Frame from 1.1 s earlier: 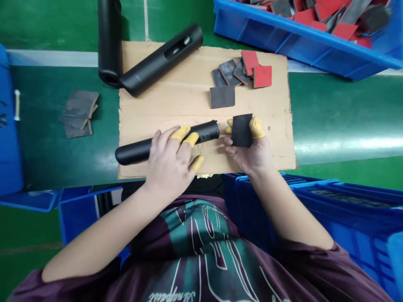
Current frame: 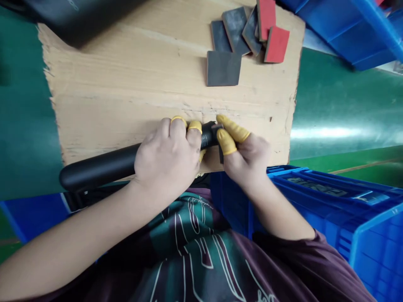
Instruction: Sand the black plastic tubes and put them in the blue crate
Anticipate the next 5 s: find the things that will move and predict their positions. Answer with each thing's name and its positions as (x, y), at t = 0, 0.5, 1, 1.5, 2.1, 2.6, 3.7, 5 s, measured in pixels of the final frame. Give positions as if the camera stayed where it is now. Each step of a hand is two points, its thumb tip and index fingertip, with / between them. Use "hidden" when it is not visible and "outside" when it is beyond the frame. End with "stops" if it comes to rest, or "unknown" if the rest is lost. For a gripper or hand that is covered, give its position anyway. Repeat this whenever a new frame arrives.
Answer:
red and gray sanding pad: (220, 143) (219, 145) (219, 141) (228, 141) (221, 132) (217, 135) (209, 143) (183, 146)
left hand: (190, 150)/(191, 139) (190, 149)/(190, 140) (188, 152)/(189, 140) (187, 153)/(184, 136) (175, 156)/(171, 139) (174, 156)/(172, 138) (178, 150)/(173, 137) (174, 151)/(172, 135)
right hand: (218, 131)/(207, 115) (218, 133)/(209, 117) (221, 139)/(215, 118) (218, 141)/(216, 129) (212, 134)/(205, 127) (202, 139)/(198, 130) (200, 136)/(194, 122) (197, 138)/(191, 125)

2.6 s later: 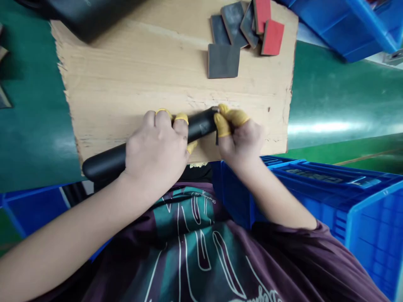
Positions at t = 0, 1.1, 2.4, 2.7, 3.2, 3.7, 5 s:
red and gray sanding pad: (220, 124) (213, 132) (189, 136) (194, 124) (238, 119) (248, 124) (259, 109)
left hand: (180, 146)/(178, 130) (184, 141)/(178, 129) (180, 142)/(177, 127) (178, 142)/(176, 126) (177, 142)/(174, 127) (180, 137)/(176, 125) (178, 141)/(174, 125)
right hand: (207, 127)/(202, 121) (204, 125)/(198, 113) (202, 126)/(195, 116) (199, 126)/(193, 116) (251, 100)/(221, 91) (304, 102)/(216, 93) unknown

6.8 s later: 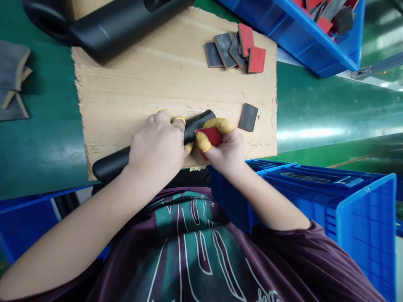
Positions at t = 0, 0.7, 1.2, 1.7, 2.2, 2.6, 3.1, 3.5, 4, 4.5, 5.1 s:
black plastic tube: (155, 146) (154, 148) (157, 151) hidden (102, 142) (166, 146) (159, 143) (158, 146) (157, 147) (157, 149) (158, 152)
red and gray sanding pad: (209, 140) (211, 135) (212, 134) (251, 143) (227, 166) (232, 149) (227, 144) (224, 136) (223, 138) (224, 135) (217, 146)
right hand: (204, 128)/(209, 124) (202, 126)/(208, 120) (200, 129)/(206, 122) (253, 128)/(245, 116) (221, 166)/(216, 146) (227, 151)/(222, 132) (215, 142)/(221, 130) (213, 134)/(216, 127) (209, 135)/(216, 131) stops

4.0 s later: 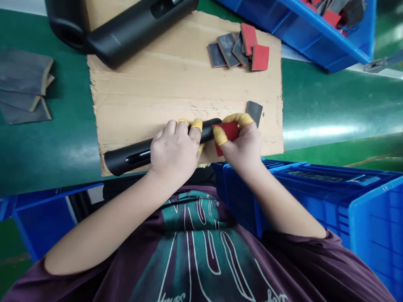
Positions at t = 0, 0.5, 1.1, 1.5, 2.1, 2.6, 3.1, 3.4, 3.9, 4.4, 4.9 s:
red and gray sanding pad: (226, 136) (227, 133) (221, 143) (228, 133) (221, 143) (220, 141) (220, 144) (226, 136) (227, 131) (227, 131) (229, 137)

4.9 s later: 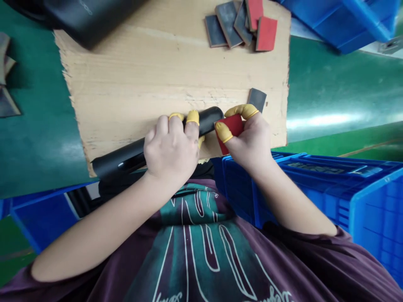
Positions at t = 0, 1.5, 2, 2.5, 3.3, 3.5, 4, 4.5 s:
black plastic tube: (157, 143) hidden (402, 208) (379, 205) stops
black plastic tube: (101, 14) hidden (128, 13) (163, 114) (162, 130) (156, 133) (152, 136) (153, 137)
red and gray sanding pad: (229, 131) hidden outside (352, 204) (222, 125) (258, 119) (230, 136) (227, 139)

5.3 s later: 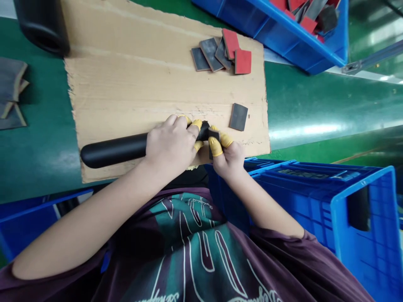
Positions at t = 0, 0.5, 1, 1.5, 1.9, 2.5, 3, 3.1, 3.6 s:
red and gray sanding pad: (213, 137) (209, 130) (201, 130) (200, 138) (208, 134) (211, 128) (211, 127) (208, 141) (219, 137)
right hand: (211, 139)/(204, 136) (201, 139)/(196, 128) (193, 135)/(196, 121) (195, 135)/(194, 122) (206, 135)/(198, 127) (208, 131)/(199, 127) (207, 135)/(198, 130) (207, 135)/(197, 129) (219, 142)/(214, 129)

